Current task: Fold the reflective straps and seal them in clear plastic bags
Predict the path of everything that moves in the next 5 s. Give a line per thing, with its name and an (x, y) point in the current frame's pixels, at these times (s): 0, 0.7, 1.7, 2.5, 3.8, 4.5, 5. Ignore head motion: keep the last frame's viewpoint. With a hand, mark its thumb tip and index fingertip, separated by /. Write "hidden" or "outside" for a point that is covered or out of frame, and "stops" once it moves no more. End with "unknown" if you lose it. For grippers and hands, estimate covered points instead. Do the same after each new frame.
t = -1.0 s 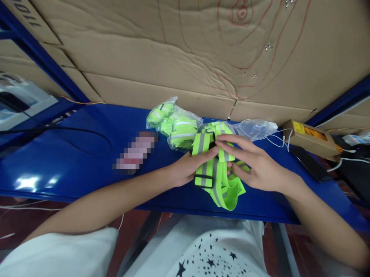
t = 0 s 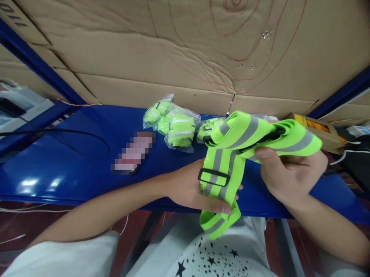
neon green reflective strap vest: (234, 154) (209, 176) (219, 170) (203, 138) (220, 147) (228, 177) (233, 187)
left hand: (233, 209)/(244, 189) (217, 154)/(228, 165) (215, 158)/(222, 156) (203, 130)/(199, 122) unknown
right hand: (251, 151)/(260, 130) (233, 165)/(218, 146) (235, 155)/(214, 149) (222, 179)/(214, 177) (247, 136)/(241, 130) (239, 151)/(232, 152) (258, 177)/(258, 167)

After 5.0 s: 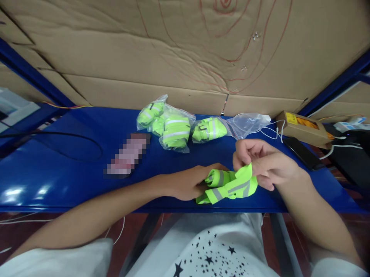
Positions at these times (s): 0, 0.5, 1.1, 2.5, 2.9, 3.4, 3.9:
neon green reflective strap vest: (228, 185) (222, 168) (214, 164) (214, 163) (213, 157) (207, 151) (205, 137)
left hand: (213, 189)/(229, 183) (215, 179)/(226, 169) (217, 179)/(218, 171) (214, 174)/(218, 170) (213, 172)/(219, 153) (217, 164)/(214, 149) (205, 142)/(199, 136)
right hand: (250, 174)/(251, 164) (230, 141)/(237, 138) (214, 158)/(220, 155) (205, 164)/(215, 153) (210, 157)/(219, 147) (223, 141)/(209, 136) (239, 128)/(240, 128)

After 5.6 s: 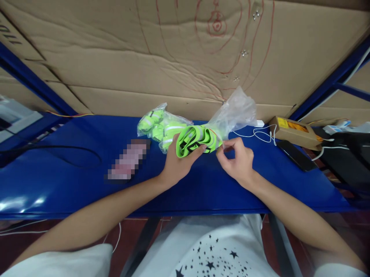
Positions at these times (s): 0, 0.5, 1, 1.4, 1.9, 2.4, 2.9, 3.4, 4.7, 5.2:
neon green reflective strap vest: (197, 142) (193, 138) (193, 133) (199, 140) (208, 160) (207, 165) (220, 146) (219, 157) (217, 151) (218, 155)
clear plastic zip bag: (232, 115) (224, 128) (223, 121) (230, 139) (225, 146) (224, 157) (212, 165) (214, 183) (204, 175) (204, 174)
left hand: (206, 145)/(200, 138) (203, 141)/(196, 136) (204, 137)/(197, 134) (209, 145)/(203, 140) (211, 169)/(213, 150) (208, 183)/(216, 146) (218, 174)/(218, 148) (213, 174)/(223, 168) (214, 160)/(212, 153) (215, 164)/(215, 155)
right hand: (221, 147)/(224, 147) (208, 152)/(212, 154) (207, 153)/(210, 163) (200, 158)/(199, 172) (211, 171)/(212, 148) (214, 169)/(203, 156) (221, 147)/(223, 137) (221, 150)/(216, 145) (219, 146)/(220, 141) (219, 154)/(219, 148)

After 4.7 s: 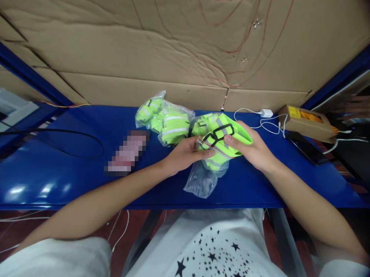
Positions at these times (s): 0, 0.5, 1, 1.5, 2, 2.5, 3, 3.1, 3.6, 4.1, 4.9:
neon green reflective strap vest: (221, 144) (222, 148) (216, 159) (216, 158) (210, 166) (213, 172) (201, 184) (197, 178) (207, 175) (202, 175) (199, 192)
clear plastic zip bag: (207, 171) (207, 169) (202, 184) (203, 177) (202, 180) (201, 184) (204, 182) (200, 175) (208, 172) (206, 173) (207, 189)
left hand: (218, 154)/(216, 146) (218, 158)/(218, 148) (221, 158)/(219, 143) (221, 162)/(219, 156) (223, 163)/(219, 160) (224, 173)/(222, 165) (223, 163)/(220, 163) (219, 155)/(216, 157) (215, 149)/(219, 149) (217, 150)/(217, 156) (224, 173)/(219, 175)
right hand: (224, 138)/(225, 133) (224, 148)/(224, 141) (217, 146)/(217, 148) (216, 147)/(217, 147) (215, 157)/(225, 157) (220, 159)/(229, 159) (214, 159)/(207, 164) (217, 152)/(206, 159) (218, 150)/(212, 142) (223, 154)/(218, 151) (212, 169)/(218, 163)

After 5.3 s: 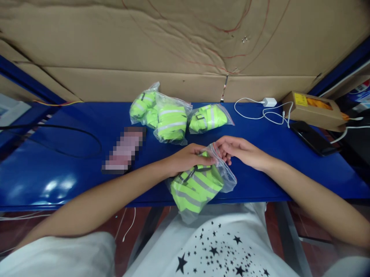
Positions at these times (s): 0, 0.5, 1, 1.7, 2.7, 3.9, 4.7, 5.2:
neon green reflective strap vest: (197, 186) (199, 177) (200, 177) (200, 179) (199, 175) (199, 171) (201, 176) (201, 184)
clear plastic zip bag: (202, 182) (204, 173) (206, 173) (206, 175) (205, 169) (202, 165) (204, 171) (205, 178)
left hand: (220, 163)/(221, 163) (215, 143)/(216, 147) (216, 144)/(218, 146) (215, 143)/(219, 149) (209, 136)/(212, 143) (201, 129)/(207, 137) (207, 135)/(210, 144) (211, 142)/(214, 150)
right hand: (217, 150)/(214, 151) (219, 147)/(222, 149) (220, 151)/(225, 155) (223, 162)/(227, 162) (231, 147)/(236, 164) (227, 150)/(238, 154) (222, 153)/(230, 157) (219, 158)/(232, 163)

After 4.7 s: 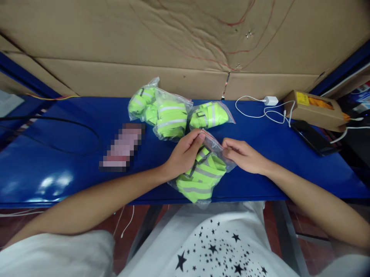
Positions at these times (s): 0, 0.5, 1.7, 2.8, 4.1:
neon green reflective strap vest: (201, 175) (201, 182) (200, 189) (200, 189) (196, 193)
clear plastic zip bag: (204, 169) (205, 177) (206, 184) (205, 185) (202, 190)
left hand: (208, 133)/(211, 143) (212, 140)/(215, 149) (215, 149)/(214, 159) (214, 149)/(215, 151) (216, 156)/(216, 158)
right hand: (223, 152)/(230, 156) (220, 156)/(233, 162) (219, 160)/(233, 164) (221, 159)/(223, 160) (218, 162)/(225, 164)

